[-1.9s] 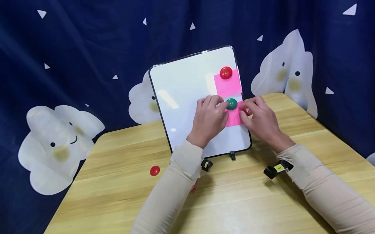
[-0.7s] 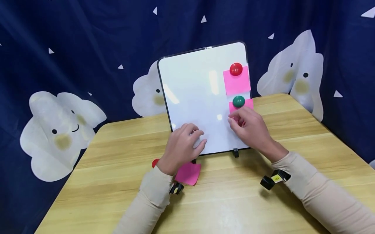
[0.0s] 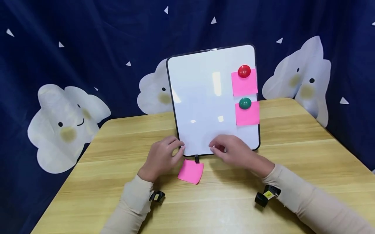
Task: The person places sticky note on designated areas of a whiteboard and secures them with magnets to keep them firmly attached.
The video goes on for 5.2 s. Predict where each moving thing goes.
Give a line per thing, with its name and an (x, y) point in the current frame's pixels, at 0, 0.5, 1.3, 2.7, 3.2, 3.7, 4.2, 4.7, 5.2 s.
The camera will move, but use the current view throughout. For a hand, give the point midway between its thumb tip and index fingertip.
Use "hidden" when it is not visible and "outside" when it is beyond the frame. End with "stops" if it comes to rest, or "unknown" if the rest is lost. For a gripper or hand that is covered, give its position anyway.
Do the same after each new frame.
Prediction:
left hand: (182, 148) (171, 152) (160, 157) (161, 158) (162, 158) (162, 158) (162, 158) (161, 158) (159, 159)
right hand: (209, 150) (190, 163) (185, 170) (186, 172) (187, 172) (190, 172) (190, 167) (190, 164) (190, 162)

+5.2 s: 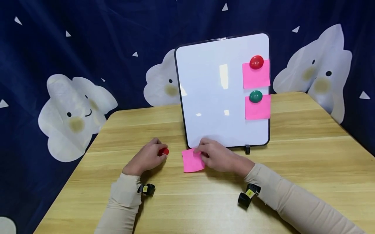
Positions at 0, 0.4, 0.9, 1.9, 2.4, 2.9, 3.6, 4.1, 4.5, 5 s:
pink sticky note: (193, 160) (194, 159) (194, 156) (191, 129) (193, 115) (194, 105) (192, 100) stops
right hand: (196, 156) (197, 153) (195, 152) (196, 126) (198, 111) (200, 101) (196, 99) stops

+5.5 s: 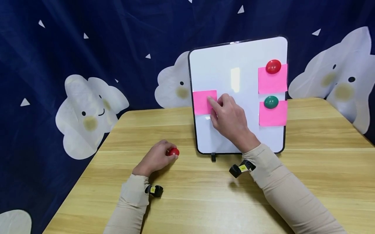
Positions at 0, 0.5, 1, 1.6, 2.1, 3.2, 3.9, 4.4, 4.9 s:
round red magnet: (174, 152) (174, 146) (179, 138) (183, 125) (190, 110) (199, 95) (202, 92) stops
left hand: (176, 154) (177, 146) (181, 138) (185, 125) (192, 110) (201, 94) (205, 91) stops

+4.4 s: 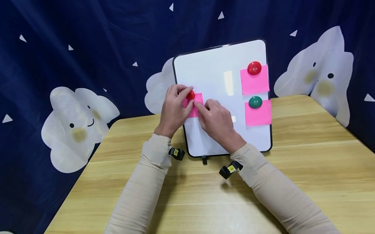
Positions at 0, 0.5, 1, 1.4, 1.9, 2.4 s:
right hand: (195, 108) (195, 108) (195, 108) (196, 108) (196, 109) (203, 117)

